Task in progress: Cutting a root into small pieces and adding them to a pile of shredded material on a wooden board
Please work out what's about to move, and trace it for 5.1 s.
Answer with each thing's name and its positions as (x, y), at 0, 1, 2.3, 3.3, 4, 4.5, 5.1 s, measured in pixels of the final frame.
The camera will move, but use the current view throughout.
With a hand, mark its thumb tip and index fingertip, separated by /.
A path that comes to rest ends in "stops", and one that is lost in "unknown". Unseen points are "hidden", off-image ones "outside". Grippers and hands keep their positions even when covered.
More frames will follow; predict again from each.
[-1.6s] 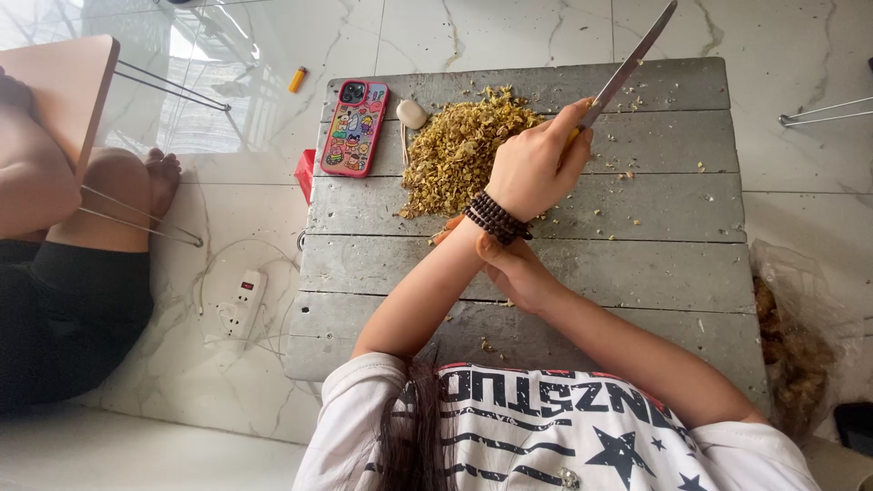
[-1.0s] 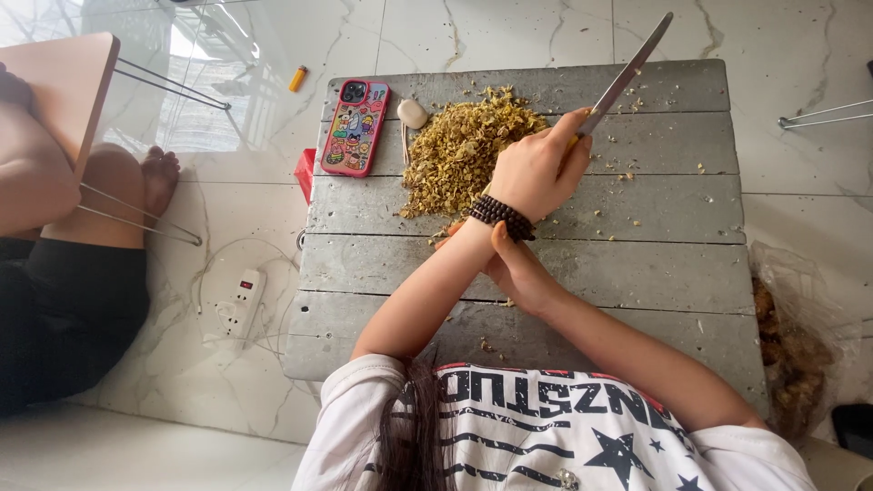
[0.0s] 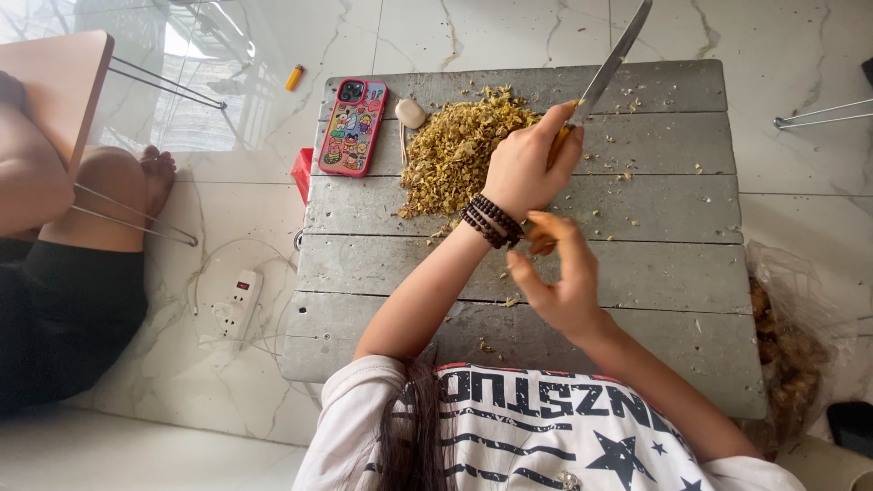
knife with yellow handle: (595, 89) (576, 194) (638, 128) (571, 114) (510, 194) (508, 198) (535, 227)
small tan root piece: hidden hidden hidden hidden hidden (545, 200) (537, 228)
left hand: (577, 139)/(574, 115) (555, 205)/(543, 215) (589, 148)/(616, 122) (534, 156)/(539, 114) (490, 226)/(491, 212) (491, 235)/(489, 207) (510, 258)/(511, 208)
right hand: (511, 253)/(526, 210) (486, 295)/(476, 254) (533, 237)/(531, 217) (515, 168)/(518, 156) (530, 208)/(532, 185) (551, 205)/(552, 193) (545, 233)/(535, 209)

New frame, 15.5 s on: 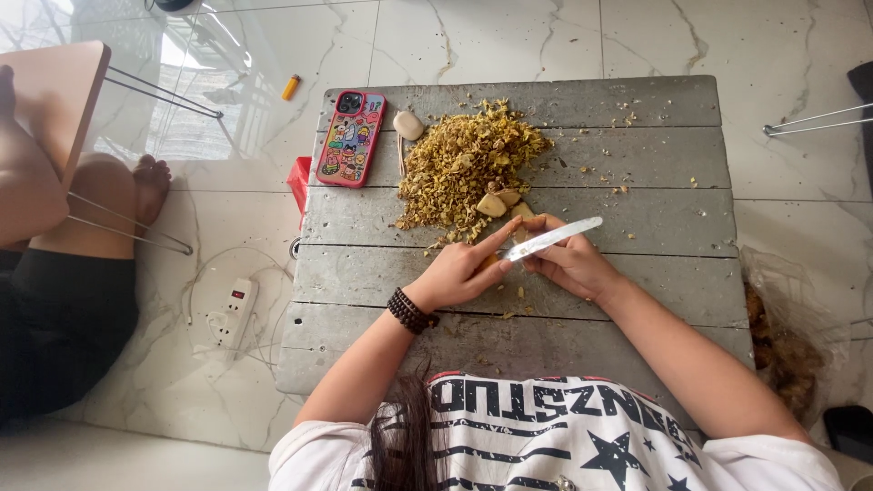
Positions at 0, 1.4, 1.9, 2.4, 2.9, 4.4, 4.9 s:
knife with yellow handle: (532, 245) (528, 240) (534, 237) (520, 220) (535, 244) stops
left hand: (506, 265)/(517, 218) (503, 263)/(512, 215) (505, 263)/(519, 225) (493, 247)/(503, 207) (508, 269)/(520, 220) stops

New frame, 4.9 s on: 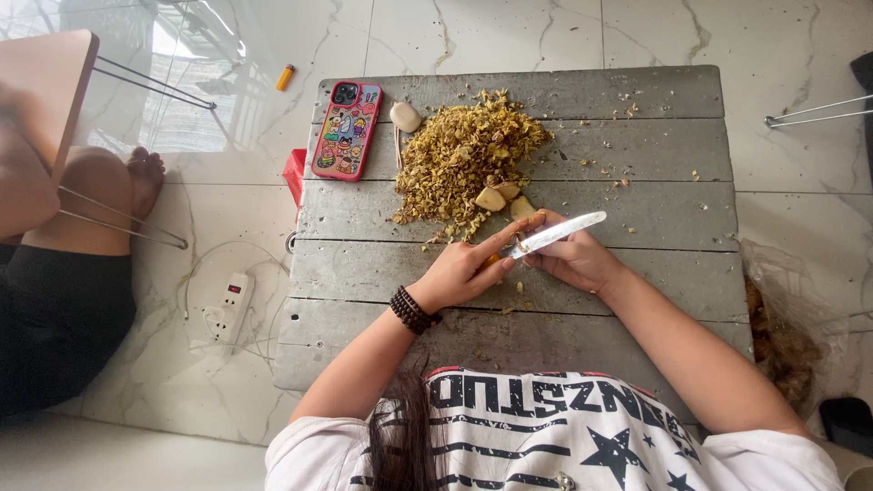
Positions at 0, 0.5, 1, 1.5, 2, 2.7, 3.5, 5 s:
knife with yellow handle: (536, 241) (538, 242) (535, 229) (537, 230) (529, 218) (527, 218) (543, 245) (537, 232)
left hand: (507, 264)/(520, 217) (507, 264)/(520, 222) (506, 258)/(517, 222) (507, 258)/(520, 225) (491, 241)/(517, 226) (492, 242)/(519, 227) (513, 268)/(526, 225) (505, 258)/(524, 233)

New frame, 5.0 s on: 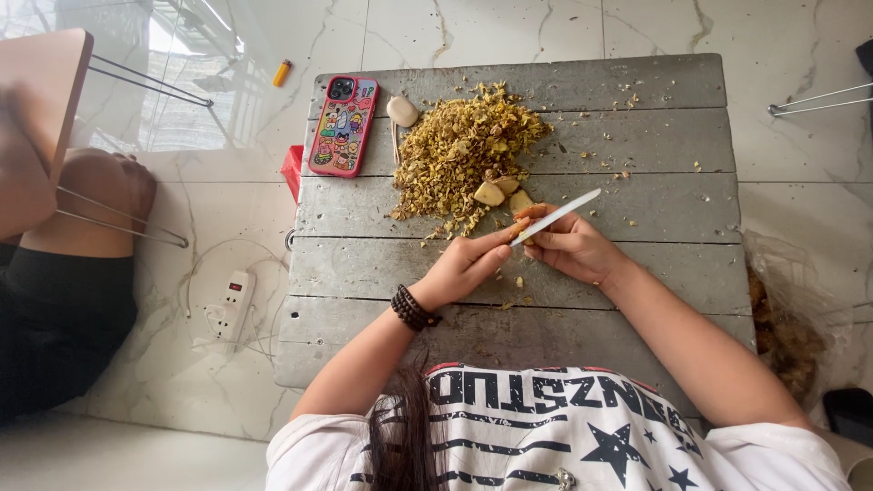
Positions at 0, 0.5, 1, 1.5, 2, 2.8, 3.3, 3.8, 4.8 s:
left hand: (502, 254)/(521, 228) (510, 263)/(513, 206) (514, 260)/(520, 209) (516, 257)/(520, 208) (514, 258)/(531, 219) (511, 261)/(516, 205) stops

